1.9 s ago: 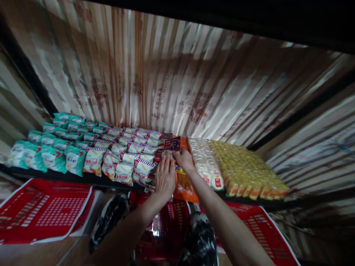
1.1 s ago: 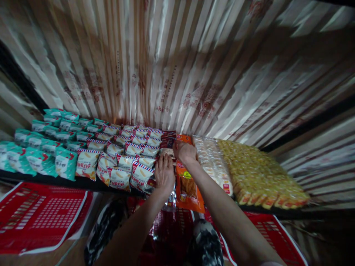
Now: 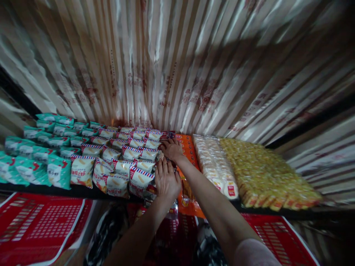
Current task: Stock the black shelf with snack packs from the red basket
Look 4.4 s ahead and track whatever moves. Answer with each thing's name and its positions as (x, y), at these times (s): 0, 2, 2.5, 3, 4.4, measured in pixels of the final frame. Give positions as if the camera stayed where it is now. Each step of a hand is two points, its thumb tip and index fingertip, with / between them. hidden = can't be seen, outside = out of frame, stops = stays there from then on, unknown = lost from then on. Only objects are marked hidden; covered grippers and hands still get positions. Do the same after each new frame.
dark red and silver snack pack: hidden hidden hidden (156, 255) (183, 249)
right hand: (162, 146)/(163, 142) (156, 265)/(158, 265) unknown

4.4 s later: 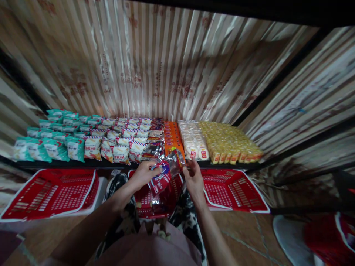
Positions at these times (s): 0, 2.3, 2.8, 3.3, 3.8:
dark red and silver snack pack: (165, 171) (161, 138) (155, 134) stops
left hand: (163, 169)/(160, 173) (162, 158)/(160, 145) (160, 154)/(159, 143) stops
right hand: (185, 168)/(192, 158) (165, 135)/(163, 134) (160, 132)/(164, 125) (159, 131)/(161, 127) (155, 131)/(155, 128)

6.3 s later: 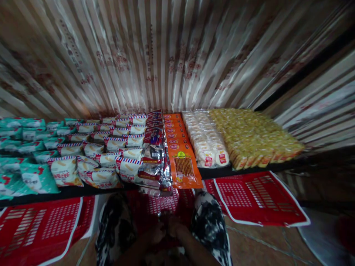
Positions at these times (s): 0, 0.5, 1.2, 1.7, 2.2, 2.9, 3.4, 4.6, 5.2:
dark red and silver snack pack: hidden hidden (161, 240) (175, 226) (171, 194) (152, 152) (150, 150) (152, 140) (152, 137)

